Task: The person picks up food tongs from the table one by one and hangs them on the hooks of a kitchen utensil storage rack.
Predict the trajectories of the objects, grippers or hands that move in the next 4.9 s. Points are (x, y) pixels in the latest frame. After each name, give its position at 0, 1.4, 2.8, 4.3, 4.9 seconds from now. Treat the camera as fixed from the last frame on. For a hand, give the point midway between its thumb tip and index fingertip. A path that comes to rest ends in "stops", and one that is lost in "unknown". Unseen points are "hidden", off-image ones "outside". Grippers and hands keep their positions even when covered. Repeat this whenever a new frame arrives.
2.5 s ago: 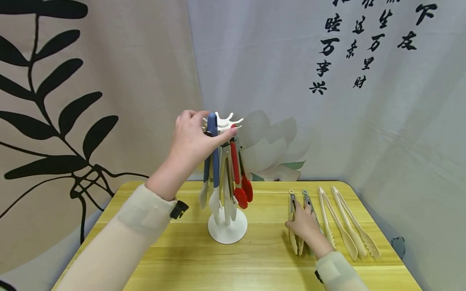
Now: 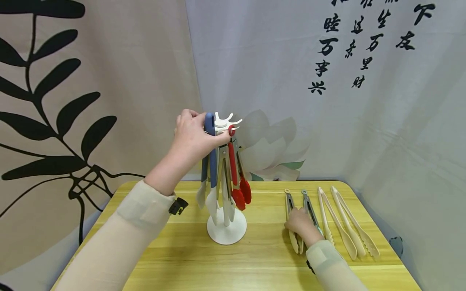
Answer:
pale yellow steel tongs: (293, 220) (279, 206) (270, 194) (262, 183) (259, 178)
right hand: (287, 220) (274, 203) (265, 194) (258, 187) (255, 185)

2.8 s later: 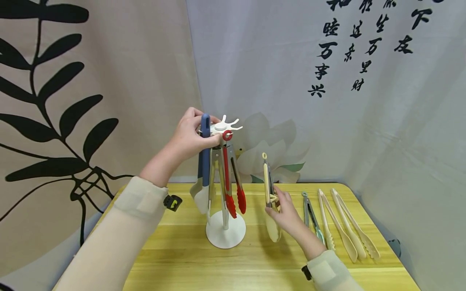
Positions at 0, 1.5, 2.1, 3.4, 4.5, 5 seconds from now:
pale yellow steel tongs: (270, 196) (262, 184) (260, 179) (248, 169) (242, 169) (242, 169)
right hand: (266, 196) (259, 188) (255, 187) (246, 181) (241, 181) (241, 180)

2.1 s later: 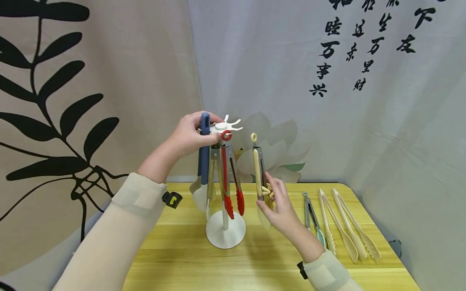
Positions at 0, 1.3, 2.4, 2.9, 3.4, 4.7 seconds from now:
pale yellow steel tongs: (261, 179) (249, 169) (243, 169) (243, 169) (242, 169) (235, 168)
right hand: (256, 187) (247, 181) (242, 180) (242, 180) (241, 181) (249, 188)

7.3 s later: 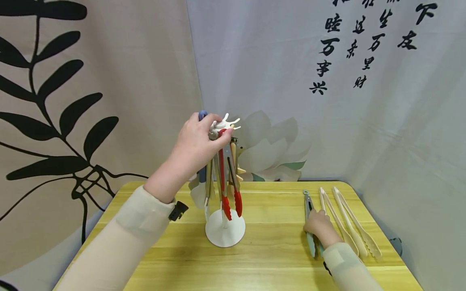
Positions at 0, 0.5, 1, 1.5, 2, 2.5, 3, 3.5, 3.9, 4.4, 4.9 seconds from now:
teal steel tongs: (312, 221) (312, 221) (308, 220) (304, 214) (295, 205) (290, 200) (286, 195) (281, 189) (276, 184) (269, 178) (264, 171)
right hand: (306, 222) (305, 220) (304, 216) (300, 210) (289, 202) (285, 198) (281, 194) (276, 191) (272, 188) (265, 184) (259, 178)

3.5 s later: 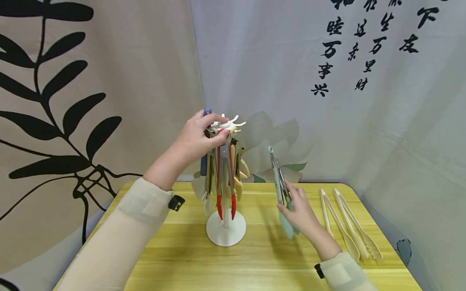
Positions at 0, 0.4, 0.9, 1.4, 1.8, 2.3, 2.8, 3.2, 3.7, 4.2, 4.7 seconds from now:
teal steel tongs: (282, 190) (277, 185) (270, 179) (265, 172) (260, 168) (255, 166) (253, 167) (251, 167) (250, 168) (248, 168) (245, 168)
right hand: (277, 192) (273, 189) (266, 185) (261, 179) (257, 177) (252, 175) (250, 176) (248, 176) (248, 177) (246, 178) (247, 185)

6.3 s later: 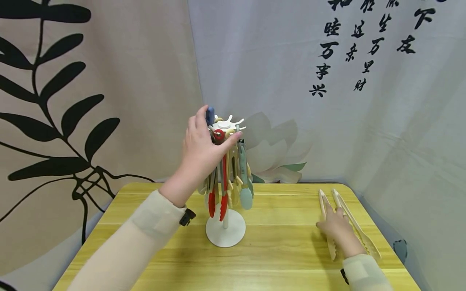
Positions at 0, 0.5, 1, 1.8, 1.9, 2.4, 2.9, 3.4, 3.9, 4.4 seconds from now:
cream plastic tongs: (333, 226) (333, 225) (332, 225) (332, 226) (332, 225) (331, 226) (331, 225) (329, 222) (323, 214) (307, 194)
right hand: (317, 210) (323, 220) (325, 230) (324, 230) (324, 230) (324, 229) (324, 225) (321, 218) (317, 212) (303, 198)

